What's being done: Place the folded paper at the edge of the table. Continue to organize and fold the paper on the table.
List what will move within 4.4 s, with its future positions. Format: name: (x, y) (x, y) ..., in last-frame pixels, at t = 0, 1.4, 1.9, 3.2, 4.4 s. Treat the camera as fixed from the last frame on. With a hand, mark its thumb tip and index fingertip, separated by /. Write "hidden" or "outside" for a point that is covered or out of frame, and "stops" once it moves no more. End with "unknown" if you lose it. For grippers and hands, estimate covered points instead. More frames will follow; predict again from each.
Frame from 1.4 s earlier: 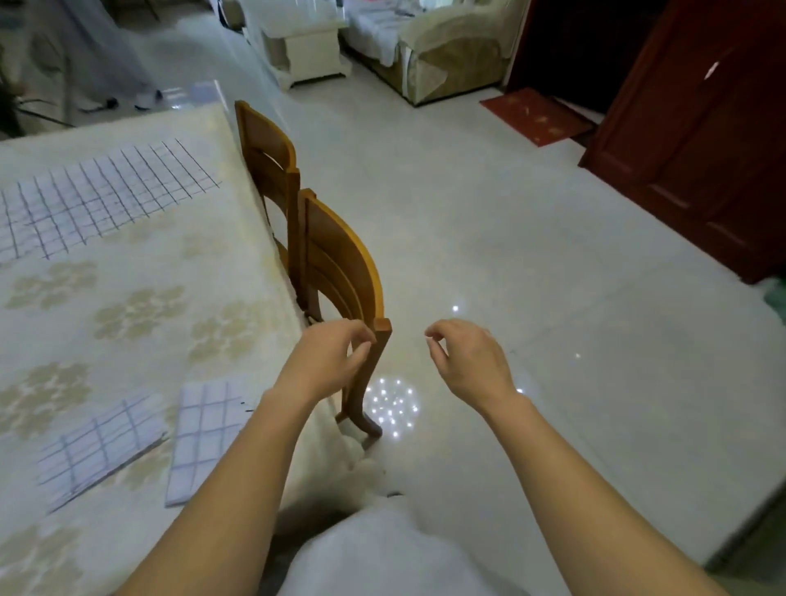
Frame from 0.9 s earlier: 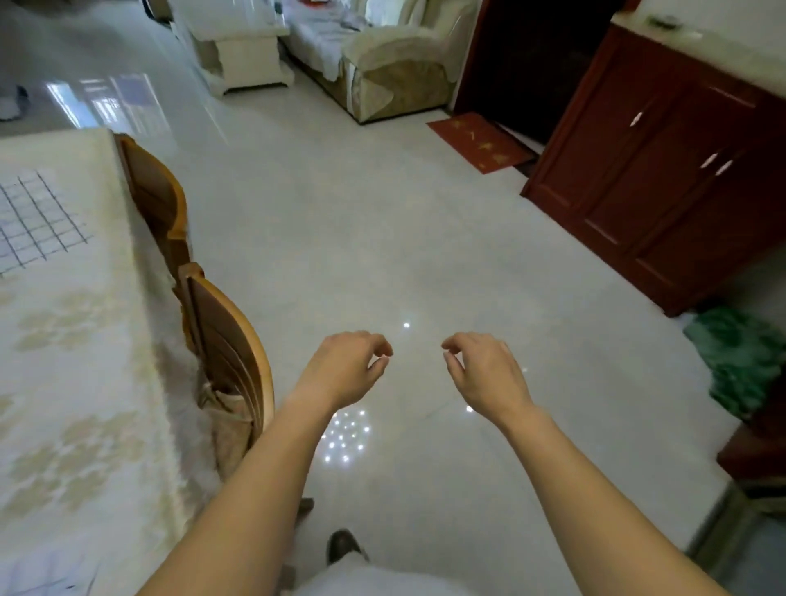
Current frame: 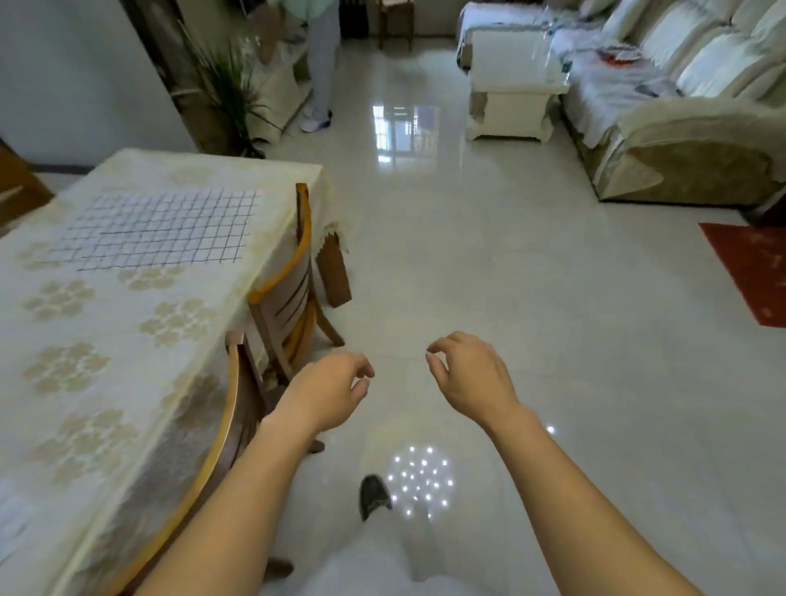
left hand: (369, 375)/(374, 367) (358, 140)/(355, 143) (331, 110)/(331, 117) (251, 106)/(253, 115) (221, 186)/(218, 200)
right hand: (434, 353)/(433, 351) (379, 126)/(380, 133) (355, 101)/(355, 109) (245, 81)/(249, 88) (185, 162)/(174, 176)

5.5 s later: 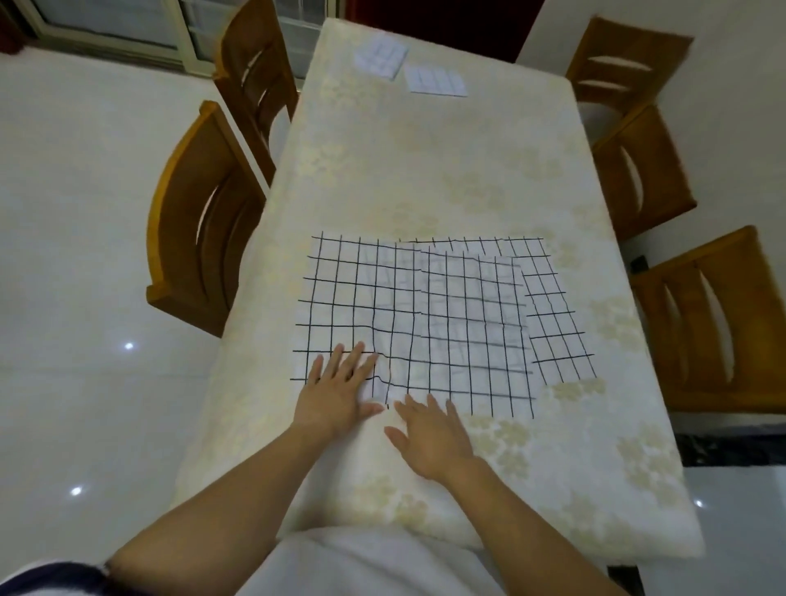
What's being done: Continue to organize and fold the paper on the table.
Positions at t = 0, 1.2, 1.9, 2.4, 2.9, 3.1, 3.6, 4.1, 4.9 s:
white grid-patterned paper sheet: (415, 322) (394, 374) (399, 364) (399, 364) (399, 364) (399, 364) (399, 364) (396, 368) (422, 378)
left hand: (382, 399)/(372, 349) (388, 407)/(386, 365) (389, 328)/(386, 297) (367, 309)/(359, 276) (335, 294)/(325, 264) (364, 298)/(350, 263) (343, 375)/(339, 338) (394, 405)/(386, 348) (426, 423)/(437, 365)
right hand: (390, 422)/(399, 394) (400, 414)/(416, 376) (395, 341)/(405, 315) (438, 324)/(457, 298) (447, 313)/(468, 287) (439, 307)/(460, 282) (468, 407)/(496, 380) (503, 395)/(513, 405) (535, 380)/(519, 404)

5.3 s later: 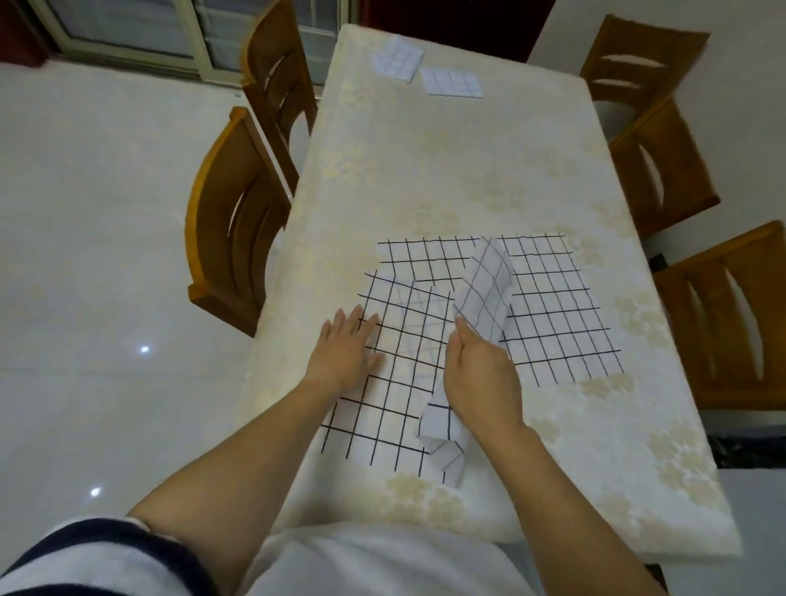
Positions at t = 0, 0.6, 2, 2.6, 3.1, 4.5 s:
white grid-patterned paper sheet: (424, 366) (389, 369) (397, 375) (396, 371) (396, 371) (409, 382)
left hand: (381, 350)/(372, 311) (336, 346)/(340, 315) (435, 413)/(437, 378) (449, 454)/(453, 382) (437, 477)/(457, 384) (454, 403)/(462, 401)
right hand: (457, 332)/(458, 310) (361, 335)/(363, 317) (443, 410)/(457, 370) (469, 383)/(469, 355) (467, 328)/(475, 301) (453, 449)/(467, 454)

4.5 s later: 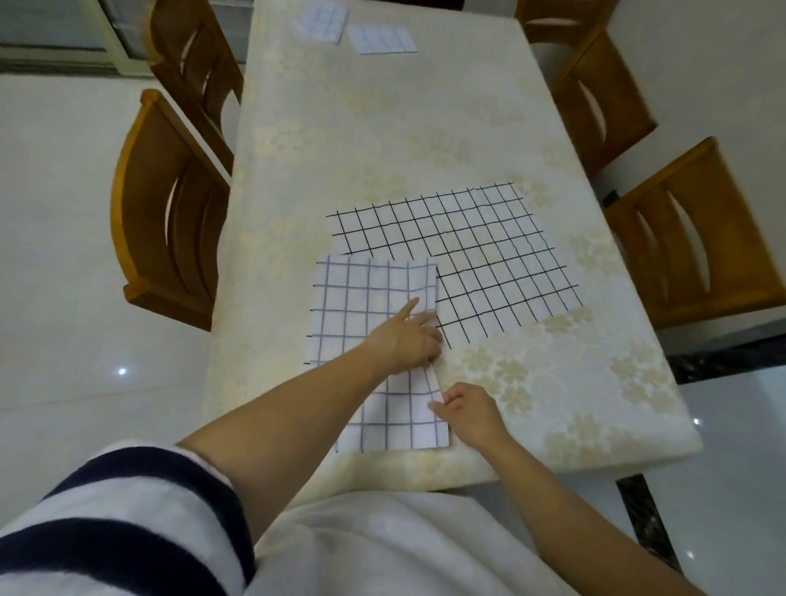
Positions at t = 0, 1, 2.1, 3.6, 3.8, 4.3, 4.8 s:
white grid-patterned paper sheet: (376, 348) (410, 352) (406, 338) (416, 345) (417, 346) (414, 336) (373, 336)
left hand: (423, 361)/(431, 357) (332, 283)/(338, 284) (389, 323)/(381, 288) (409, 370)/(401, 290) (409, 369)/(404, 289) (408, 370)/(401, 285) (382, 330)/(363, 277)
right hand: (428, 405)/(442, 407) (497, 296)/(497, 296) (418, 327)/(426, 296) (497, 352)/(500, 350) (503, 345)/(503, 345) (490, 322)/(490, 308) (401, 315)/(395, 286)

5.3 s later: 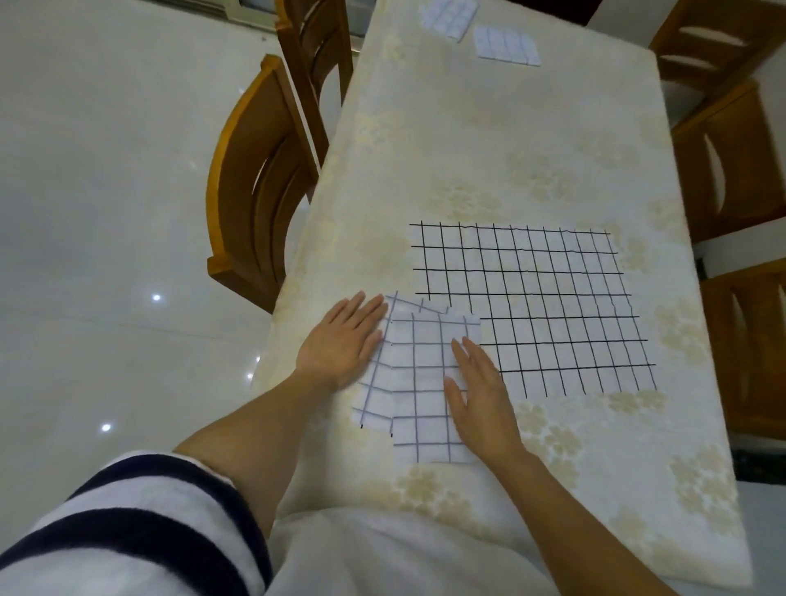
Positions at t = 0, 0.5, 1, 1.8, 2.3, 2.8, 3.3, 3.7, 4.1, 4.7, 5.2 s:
white grid-patterned paper sheet: (422, 376) (417, 371) (411, 368) (416, 365) (416, 365) (416, 365) (417, 367) (429, 367) (443, 386) (454, 394) (454, 394)
left hand: (378, 329)/(382, 299) (386, 334)/(382, 299) (379, 335)/(380, 296) (429, 362)/(442, 345) (447, 416)/(456, 381) (449, 382)/(459, 372) (436, 320)/(425, 291) (434, 304)/(414, 305) (399, 344)/(379, 344) (443, 363)/(450, 332) (409, 353)/(402, 313)
right hand: (449, 376)/(456, 339) (416, 386)/(432, 347) (415, 361)/(429, 325) (457, 347)/(463, 318) (460, 346)/(467, 313) (468, 339)/(484, 311) (448, 378)/(465, 378) (462, 362)/(468, 381) (487, 358)/(491, 356) (447, 365)/(465, 333) (500, 376)/(527, 351)

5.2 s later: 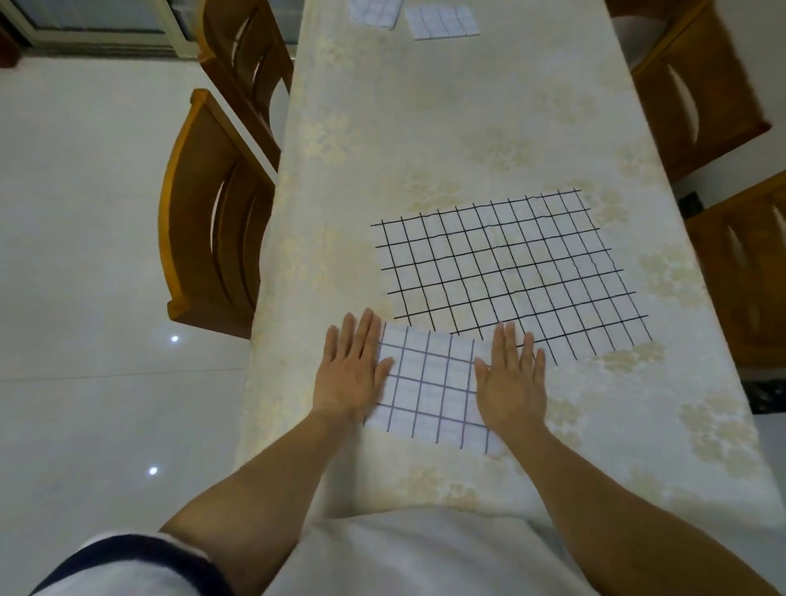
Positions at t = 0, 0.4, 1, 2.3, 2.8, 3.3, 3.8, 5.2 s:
white grid-patterned paper sheet: (434, 386) (434, 386) (434, 386) (447, 393) (398, 385) (396, 386) (395, 383) (402, 379)
left hand: (386, 354)/(373, 316) (402, 370)/(403, 335) (423, 407)/(433, 339) (424, 436)/(433, 332) (370, 378)/(360, 333) (356, 362)/(355, 327) (367, 351)/(367, 322) (383, 367)/(389, 336)
right hand: (483, 359)/(507, 329) (449, 378)/(462, 341) (469, 358)/(491, 340) (480, 387)/(484, 399) (418, 375)/(420, 387) (404, 383)/(400, 376) (423, 378)/(434, 381) (415, 371)/(420, 334)

